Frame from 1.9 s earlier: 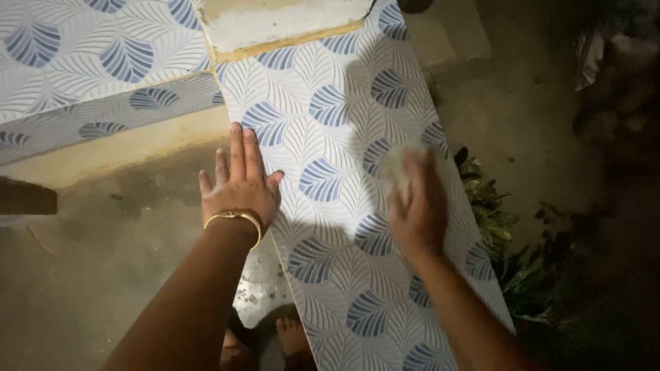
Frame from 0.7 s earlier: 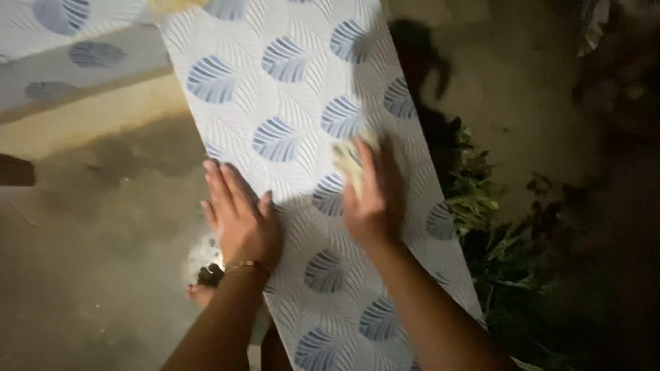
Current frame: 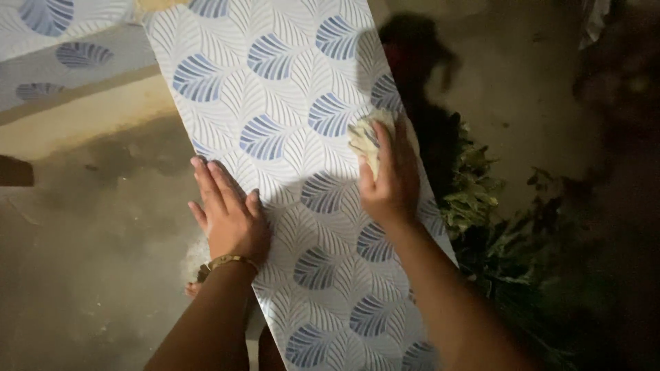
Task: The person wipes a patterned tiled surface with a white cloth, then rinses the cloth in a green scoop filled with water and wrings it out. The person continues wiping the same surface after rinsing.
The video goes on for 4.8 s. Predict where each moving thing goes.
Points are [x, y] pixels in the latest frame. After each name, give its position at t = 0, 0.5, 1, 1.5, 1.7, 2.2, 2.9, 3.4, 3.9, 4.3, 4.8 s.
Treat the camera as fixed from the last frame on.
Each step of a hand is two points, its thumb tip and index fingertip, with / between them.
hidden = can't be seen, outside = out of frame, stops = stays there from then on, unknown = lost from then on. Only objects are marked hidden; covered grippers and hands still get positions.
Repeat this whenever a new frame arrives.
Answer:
white cloth: [369, 141] [397, 180] [418, 220] [440, 200] [442, 221] hidden hidden [433, 189] [414, 102] [417, 96] [385, 132]
left hand: [253, 193]/[210, 165] [252, 191]/[208, 162] [256, 193]/[212, 163] [255, 195]/[215, 163] [258, 193]/[220, 160] [262, 195]/[233, 157] [268, 194]/[245, 154] [279, 196]/[253, 154] [279, 203]/[258, 161] [281, 196]/[258, 153] [282, 197]/[260, 151]
right hand: [367, 161]/[383, 124] [388, 194]/[402, 162] [407, 237]/[426, 205] [445, 185]/[437, 188] [443, 202]/[426, 212] [445, 176]/[435, 187] [427, 164]/[412, 175] [419, 141]/[410, 157] [420, 87]/[408, 95] [412, 107]/[429, 95] [382, 153]/[392, 120]

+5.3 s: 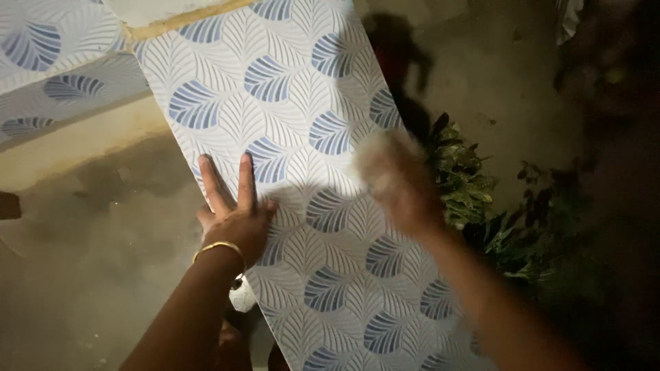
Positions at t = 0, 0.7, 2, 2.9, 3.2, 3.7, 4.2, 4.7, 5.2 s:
white cloth: [378, 158] [412, 127] [337, 146] [353, 137] [357, 139] [385, 119] [398, 130] [385, 95] [361, 14]
left hand: [274, 203]/[249, 160] [274, 202]/[253, 160] [279, 205]/[258, 161] [280, 201]/[258, 159] [280, 196]/[256, 153] [280, 177]/[249, 141] [282, 168]/[249, 128] [283, 170]/[251, 125] [287, 175]/[252, 124]
right hand: [375, 182]/[371, 159] [408, 114]/[395, 121] [332, 165]/[336, 130] [353, 153]/[357, 117] [350, 154]/[362, 119] [375, 127]/[397, 101] [394, 111]/[381, 129] [379, 75]/[364, 95] [345, 27]/[342, 32]

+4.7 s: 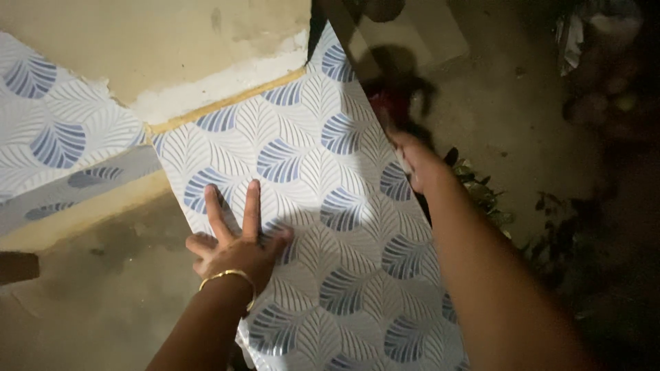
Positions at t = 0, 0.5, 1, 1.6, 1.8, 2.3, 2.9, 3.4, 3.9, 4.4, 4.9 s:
white cloth: [394, 142] [364, 69] [318, 75] [325, 72] [323, 99] [318, 104] [330, 139] [339, 97] [334, 79] [314, 79] [308, 81]
left hand: [289, 234]/[256, 188] [294, 239]/[256, 187] [298, 237]/[260, 185] [299, 234]/[262, 182] [292, 230]/[259, 179] [294, 232]/[262, 178] [291, 229]/[258, 176] [293, 229]/[258, 177] [297, 229]/[262, 175] stops
right hand: [386, 125]/[372, 141] [349, 83]/[346, 85] [320, 89]/[331, 47] [326, 88]/[331, 49] [333, 118]/[329, 78] [322, 126]/[329, 80] [327, 154]/[340, 116] [331, 117]/[343, 79] [308, 91]/[327, 59] [313, 94]/[333, 70] [308, 93]/[324, 68]

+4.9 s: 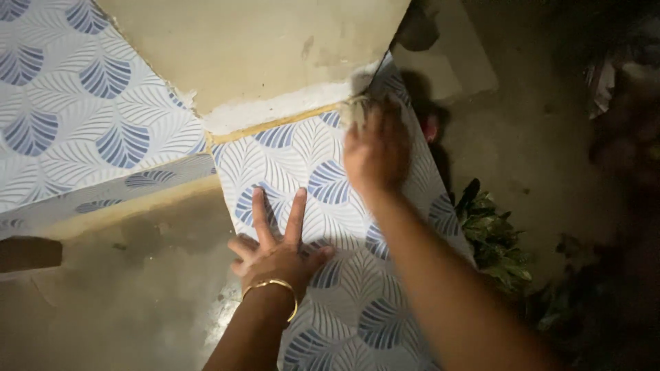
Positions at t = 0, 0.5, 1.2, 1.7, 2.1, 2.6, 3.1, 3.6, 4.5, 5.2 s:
white cloth: [358, 111] [357, 112] [318, 128] [302, 130] [372, 107] [296, 144] [236, 171] [253, 192] [261, 144] [271, 160]
left hand: [333, 256]/[302, 193] [335, 256]/[303, 196] [341, 252]/[309, 200] [324, 244]/[312, 203] [342, 250]/[310, 187] [340, 245]/[307, 187] [282, 256]/[214, 214] [232, 246]/[208, 205] [234, 256]/[222, 216] [211, 261]/[202, 219]
right hand: [356, 122]/[376, 101] [352, 121]/[380, 103] [311, 144]/[328, 115] [288, 149]/[297, 117] [372, 126]/[385, 90] [302, 163]/[295, 129] [222, 203]/[201, 173] [255, 214]/[252, 175] [261, 193]/[267, 167] [276, 188]/[278, 179]

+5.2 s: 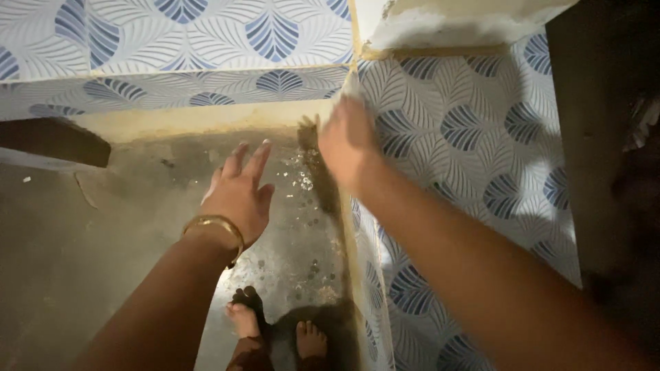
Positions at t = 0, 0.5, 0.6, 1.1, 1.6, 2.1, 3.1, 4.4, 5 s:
white cloth: [344, 99] [350, 89] [345, 90] [356, 73] [357, 64] [358, 88] [378, 86] [381, 90] [374, 66]
left hand: [269, 188]/[266, 142] [261, 201]/[260, 160] [261, 203]/[257, 160] [261, 212]/[258, 169] [258, 218]/[253, 174] [262, 218]/[259, 172] [260, 228]/[256, 182] [270, 227]/[270, 183] [271, 231]/[271, 187]
right hand: [341, 131]/[346, 122] [344, 135]/[348, 123] [336, 134]/[342, 111] [331, 128]/[323, 117] [336, 108]/[341, 109] [341, 141]/[341, 139] [360, 138]/[358, 138] [358, 142]/[357, 139] [357, 121]/[347, 114]

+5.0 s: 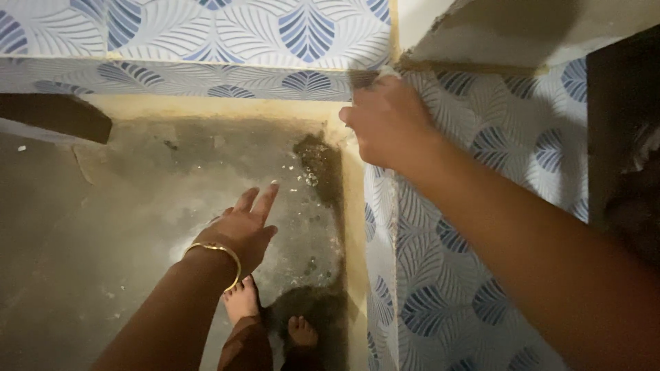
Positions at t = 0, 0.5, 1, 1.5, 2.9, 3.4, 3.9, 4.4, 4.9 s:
white cloth: [385, 76] [382, 77] [374, 115] [347, 120] [361, 152] [360, 121] [385, 178] [374, 176] [365, 186]
left hand: [268, 233]/[270, 187] [262, 227]/[264, 181] [259, 223]/[259, 178] [263, 223]/[264, 179] [259, 224]/[261, 179] [259, 225]/[262, 177] [256, 230]/[258, 184] stops
right hand: [363, 129]/[353, 121] [363, 138]/[358, 125] [338, 163]/[335, 151] [329, 159]/[327, 148] [341, 187]/[337, 172] [338, 153]/[338, 145] [360, 221]/[358, 202] [368, 228]/[360, 213] [353, 228]/[357, 218]

